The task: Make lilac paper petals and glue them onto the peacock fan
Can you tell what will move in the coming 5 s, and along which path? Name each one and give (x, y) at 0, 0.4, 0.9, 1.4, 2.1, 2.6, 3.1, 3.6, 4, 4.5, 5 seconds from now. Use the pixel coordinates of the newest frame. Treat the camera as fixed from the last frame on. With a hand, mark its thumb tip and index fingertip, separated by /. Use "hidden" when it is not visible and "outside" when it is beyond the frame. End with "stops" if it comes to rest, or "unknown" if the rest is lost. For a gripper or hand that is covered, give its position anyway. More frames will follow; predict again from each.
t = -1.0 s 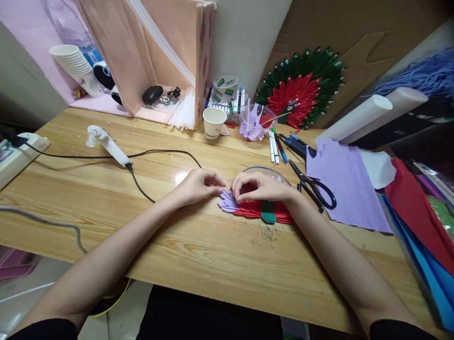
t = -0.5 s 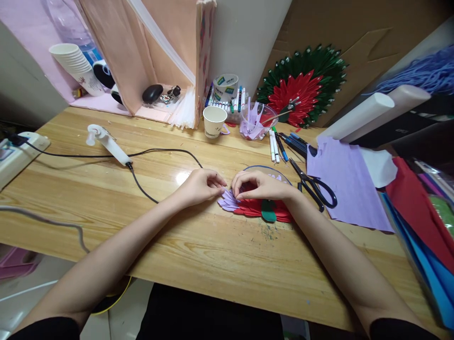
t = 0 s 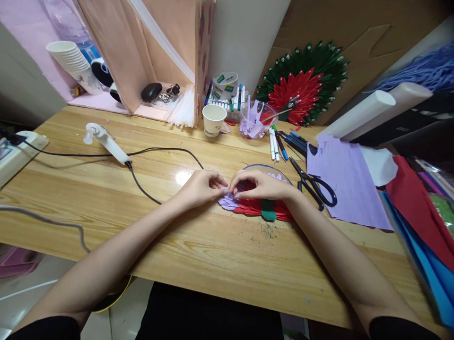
left hand: (229, 192)/(228, 188) (228, 192)/(227, 187) (225, 191)/(226, 187) (226, 191)/(227, 190) (226, 193)/(230, 192) (226, 194)/(229, 194) (226, 194)/(229, 196) (225, 195)/(228, 194) (225, 193)/(227, 194) (223, 195)/(224, 195) (222, 192)/(220, 195)

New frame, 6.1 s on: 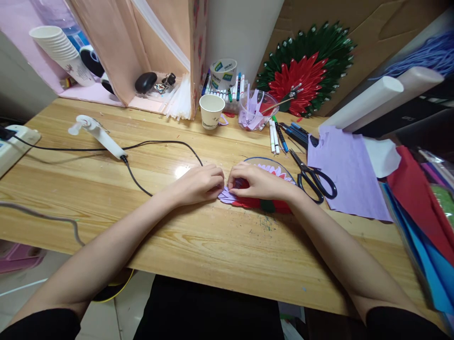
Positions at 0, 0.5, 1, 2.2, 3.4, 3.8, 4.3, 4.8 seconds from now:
red and lilac paper peacock fan: (259, 194) (259, 194) (259, 194) (263, 187) (256, 201) (261, 178) (258, 180) (258, 181)
left hand: (220, 189)/(221, 190) (221, 189)/(221, 189) (221, 188)/(221, 189) (217, 171)/(213, 180) (226, 183)/(224, 175) (218, 160)/(217, 161) (218, 159)/(214, 164) (218, 161)/(212, 166)
right hand: (235, 191)/(232, 192) (234, 191)/(232, 192) (233, 191)/(231, 192) (274, 163)/(272, 167) (281, 177)/(285, 177) (301, 168)/(300, 166) (297, 170)/(296, 167) (298, 170)/(297, 167)

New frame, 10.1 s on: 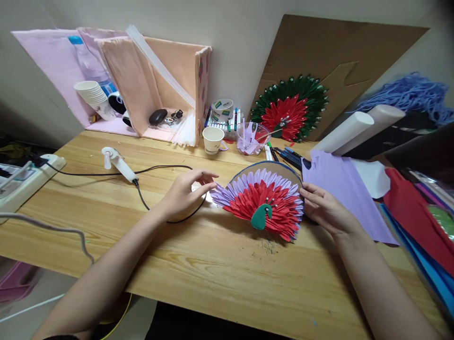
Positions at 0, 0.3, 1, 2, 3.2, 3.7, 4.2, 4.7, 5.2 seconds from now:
red and lilac paper peacock fan: (262, 200) (261, 201) (262, 200) (251, 203) (249, 164) (258, 146) (262, 168) (344, 96) (323, 96)
left hand: (215, 187)/(218, 178) (216, 184)/(218, 179) (218, 186)/(221, 181) (224, 190)/(224, 189) (194, 169)/(193, 165) (195, 171)/(195, 168) (196, 172)/(197, 169) (199, 173)/(198, 171) (200, 174)/(198, 171)
right hand: (298, 191)/(297, 185) (299, 191)/(297, 185) (298, 191)/(298, 185) (289, 188)/(283, 190) (272, 148)/(269, 148) (285, 131)/(279, 132) (296, 152)/(288, 151) (414, 84)/(399, 84) (378, 81)/(368, 81)

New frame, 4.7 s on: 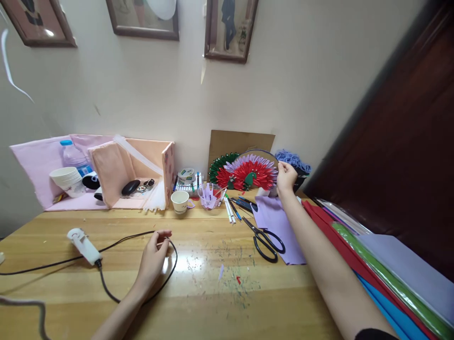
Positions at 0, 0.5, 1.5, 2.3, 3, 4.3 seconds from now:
red and lilac paper peacock fan: (251, 171) (244, 169) (213, 233) stops
small lilac paper piece: (263, 210) (263, 210) (263, 210) (262, 216) (257, 226) (251, 237)
left hand: (171, 237)/(170, 235) (172, 237)/(171, 235) (178, 239)/(180, 236) (256, 227)/(257, 229) (260, 233)/(262, 240) (252, 235)/(250, 234)
right hand: (279, 162)/(276, 161) (268, 160)/(265, 159) (249, 224)/(246, 218) (265, 221)/(262, 219) (256, 238)/(266, 242) (259, 233)/(259, 238)

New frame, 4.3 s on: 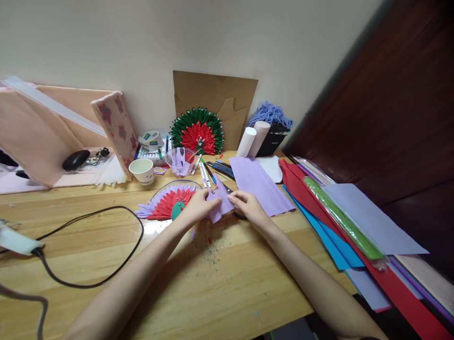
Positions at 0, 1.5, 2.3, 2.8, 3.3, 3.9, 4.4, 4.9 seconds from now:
black scissors: (237, 206) (235, 198) (227, 211) (227, 214) (226, 216) (224, 218) (223, 219) (229, 209)
small lilac paper piece: (219, 202) (203, 193) (199, 187) (204, 192) (198, 193) (192, 193) (192, 196) (205, 179)
left hand: (221, 200)/(219, 199) (206, 178)/(197, 185) (200, 172)/(188, 183) (207, 177)/(193, 187) unknown
right hand: (228, 197)/(228, 202) (241, 208)/(245, 205) (245, 201)/(217, 222) (241, 207)/(214, 223) (236, 213)/(221, 226) (232, 221)/(224, 228) (230, 225)/(222, 231) (236, 211)/(226, 221)

